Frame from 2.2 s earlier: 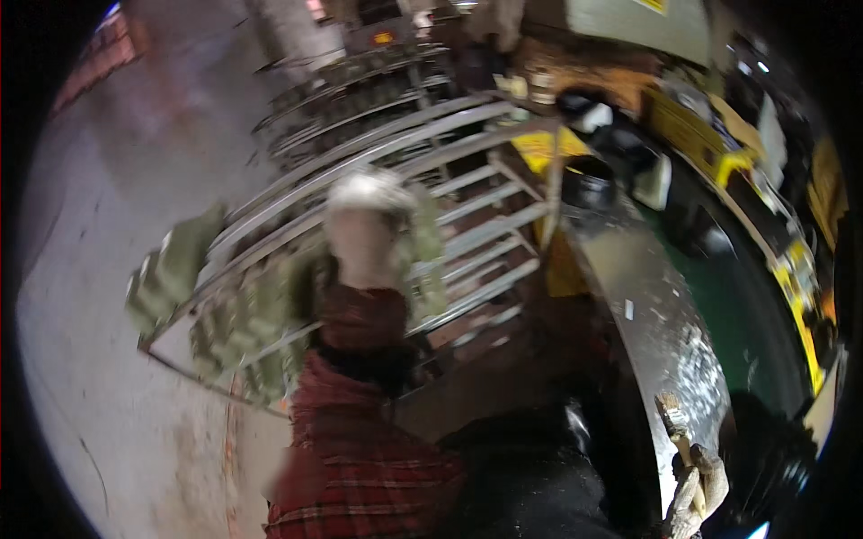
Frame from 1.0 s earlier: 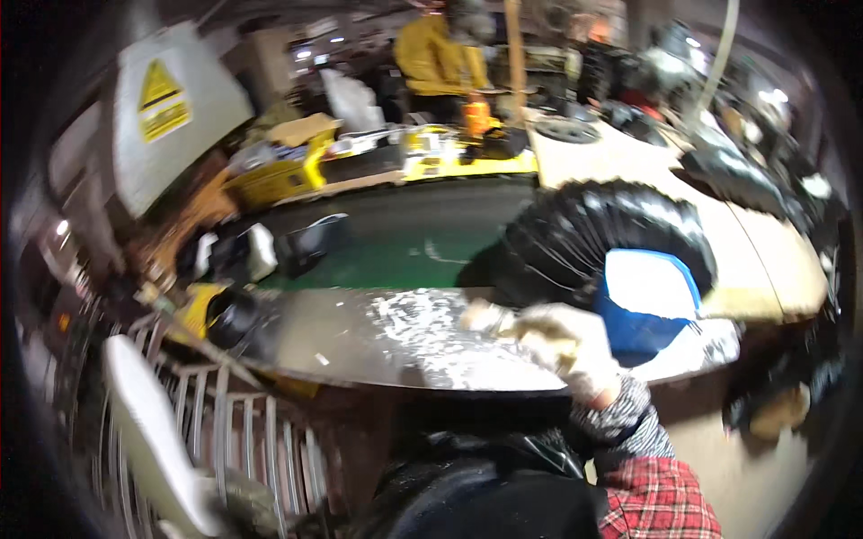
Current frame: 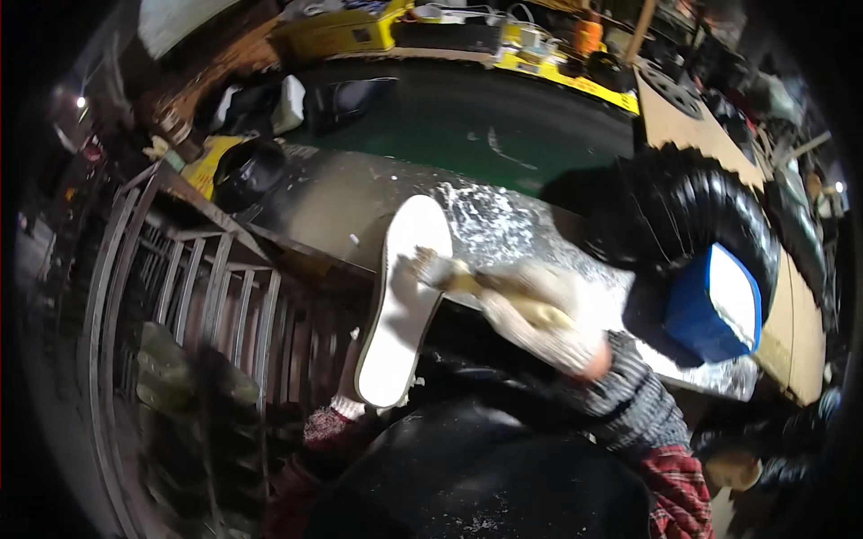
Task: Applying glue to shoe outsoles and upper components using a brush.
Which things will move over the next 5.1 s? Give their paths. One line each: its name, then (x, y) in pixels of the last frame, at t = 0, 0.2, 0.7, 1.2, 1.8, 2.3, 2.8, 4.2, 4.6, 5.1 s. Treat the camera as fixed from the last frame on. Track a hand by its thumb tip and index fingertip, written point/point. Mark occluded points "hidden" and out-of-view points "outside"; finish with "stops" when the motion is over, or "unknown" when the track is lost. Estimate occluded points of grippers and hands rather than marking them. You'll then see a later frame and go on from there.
wooden-handled glue brush: (483, 286) (474, 212) (444, 341) (437, 358) (508, 225) (453, 201) (487, 240) (759, 323) (681, 278) (563, 203)
green shoe last with white sole: (402, 299) (409, 308) (426, 302) (422, 291) (413, 307) (402, 303) (367, 169) (321, 102) stops
black shoe upper: (251, 175) (251, 175) (251, 175) (251, 175) (251, 175) (251, 175) (251, 175) (407, 176) (432, 266) (415, 261)
left hand: (352, 330)/(400, 330) (358, 339)/(404, 333) (360, 325)/(413, 325) (361, 321)/(401, 320) (348, 329)/(392, 329) (345, 327)/(386, 325) (318, 206)/(336, 204) (389, 195)/(394, 178) (432, 293)/(433, 305) (414, 278)/(424, 271)
right hand: (494, 297)/(493, 268) (483, 223)/(479, 221) (435, 329)/(440, 319) (470, 373)/(448, 363) (518, 239)/(513, 235) (470, 232)/(451, 210) (499, 266)/(488, 234) (769, 323)/(766, 322) (696, 299)/(692, 282) (568, 220)/(563, 206)

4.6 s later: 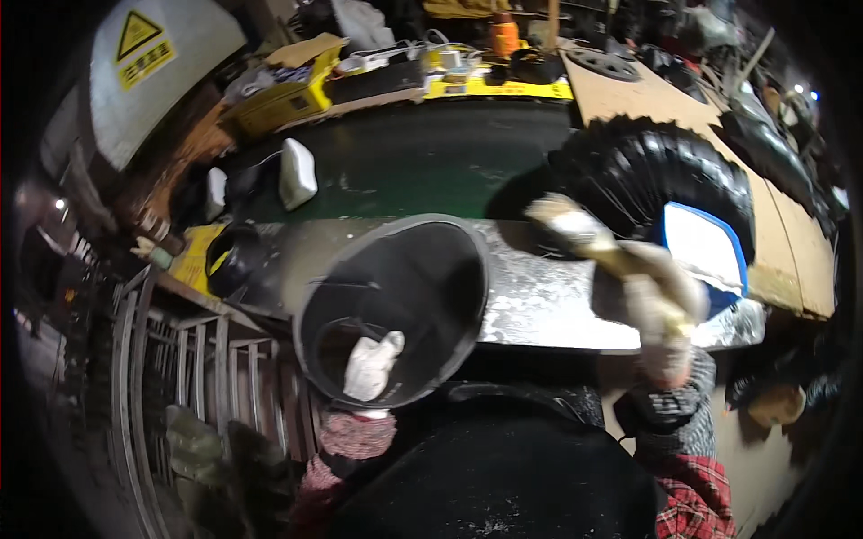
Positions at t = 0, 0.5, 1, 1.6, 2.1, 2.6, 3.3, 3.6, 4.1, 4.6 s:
wooden-handled glue brush: (610, 256) (478, 223) (475, 317) (515, 324) (521, 308) (400, 387) (735, 217) (725, 264) (422, 316) (414, 238)
black shoe upper: (394, 310) (373, 308) (385, 286) (366, 297) (296, 179) stops
green shoe last with white sole: hidden hidden hidden hidden hidden hidden (267, 357) (388, 303) (388, 345) (406, 343)
left hand: (398, 334)/(401, 344) (379, 325)/(386, 317) (363, 290)/(366, 308) (362, 309)/(368, 300) (309, 240)/(287, 219) unknown
right hand: (632, 272)/(625, 255) (485, 238)/(481, 225) (494, 333)/(483, 318) (551, 295)/(531, 288) (542, 314)/(542, 300) (429, 375)/(419, 373) (749, 240)/(751, 224) (736, 255)/(736, 256) (451, 309)/(448, 294) (414, 246)/(416, 252)

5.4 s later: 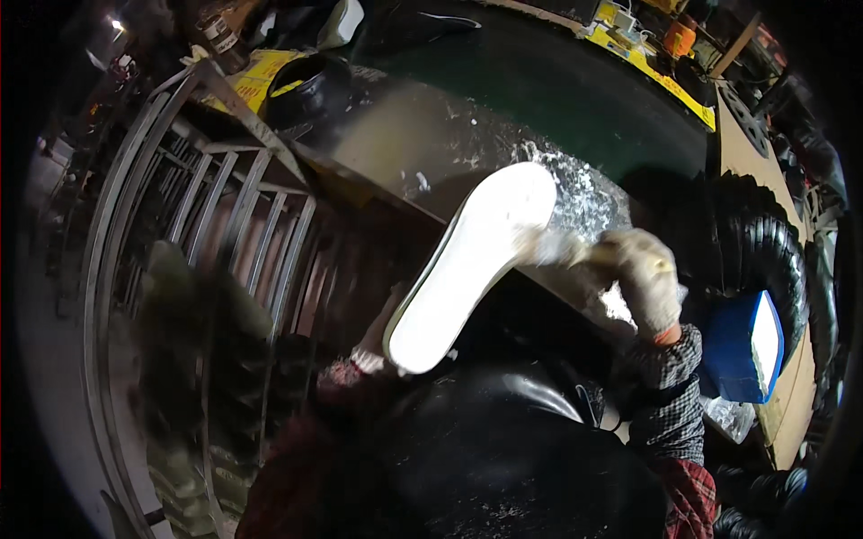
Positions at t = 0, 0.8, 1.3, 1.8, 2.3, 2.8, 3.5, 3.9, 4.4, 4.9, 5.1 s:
wooden-handled glue brush: (587, 252) (587, 263) (620, 303) (778, 374) (668, 254) (659, 180) (666, 297) (644, 286) (488, 383) (593, 346) (733, 310)
green shoe last with white sole: (469, 267) (411, 46) stops
black shoe upper: (310, 92) (310, 92) (463, 167) (439, 143) (497, 250) (488, 222) (465, 158) (468, 46) stops
green shoe last with white sole: outside outside outside outside outside outside outside outside outside (91, 434) (83, 329)
left hand: (397, 284)/(444, 290) (298, 84)/(278, 69) (462, 223)/(449, 189) (431, 115)/(437, 86) (510, 254)/(516, 250) (480, 243)/(490, 219) (481, 194)/(486, 168) (420, 94)/(420, 84) unknown
right hand: (618, 249)/(603, 236) (580, 302)/(586, 264) (607, 336)/(616, 302) (787, 379)/(785, 377) (700, 282)/(703, 248) (680, 193)/(669, 176) (689, 318)/(678, 299) (680, 302)/(667, 284) (525, 405)/(521, 370) (613, 360)/(608, 337) (741, 339)/(744, 317)

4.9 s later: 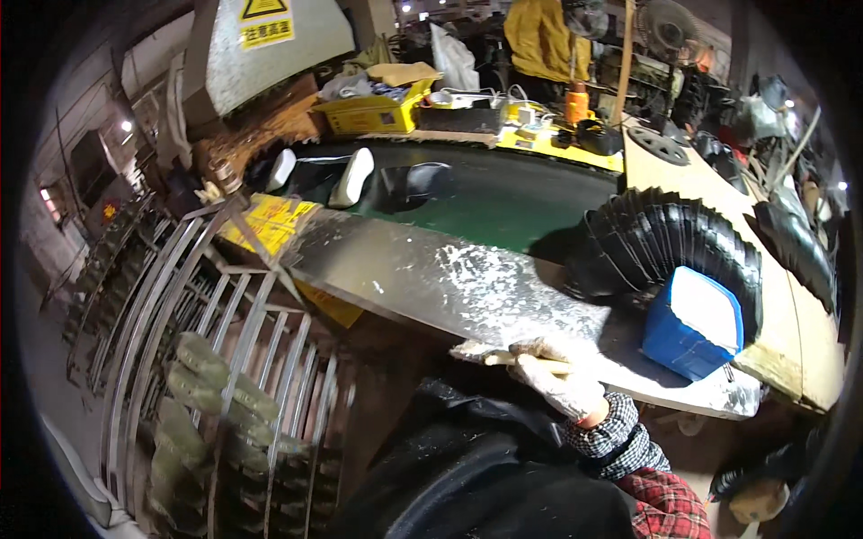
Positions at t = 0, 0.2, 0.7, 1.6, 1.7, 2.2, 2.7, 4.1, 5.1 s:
wooden-handled glue brush: (510, 358) (637, 294) (733, 326) (472, 243) (457, 255) (464, 355) (496, 250) (733, 332) (495, 226)
green shoe last with white sole: (103, 445) (134, 345) (449, 306) (433, 343) (433, 337) (432, 331) (421, 349) (404, 169) (404, 169)
black shoe upper: hidden hidden hidden hidden hidden hidden hidden (447, 261) (432, 297)
right hand: (528, 364)/(523, 351) (654, 311)/(654, 295) (749, 323)/(746, 327) (482, 249)/(481, 257) (453, 260)/(458, 265) (481, 352)/(470, 336) (506, 269)/(499, 255) (743, 329)/(747, 328) (504, 234)/(497, 228)

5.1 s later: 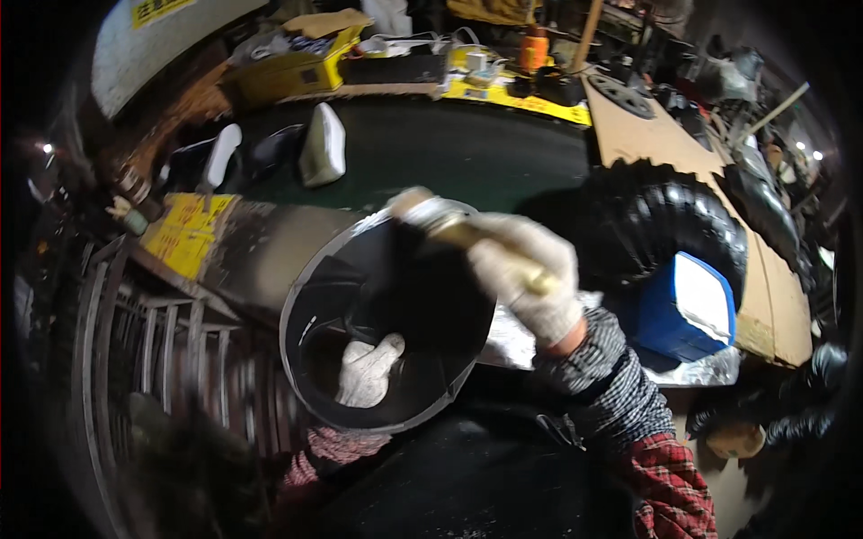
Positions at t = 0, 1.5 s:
wooden-handled glue brush: (469, 239) (536, 355)
black shoe upper: (388, 318) (394, 269)
left hand: (395, 341)/(391, 317) (396, 303)/(410, 300)
right hand: (485, 250)/(472, 238) (551, 371)/(551, 353)

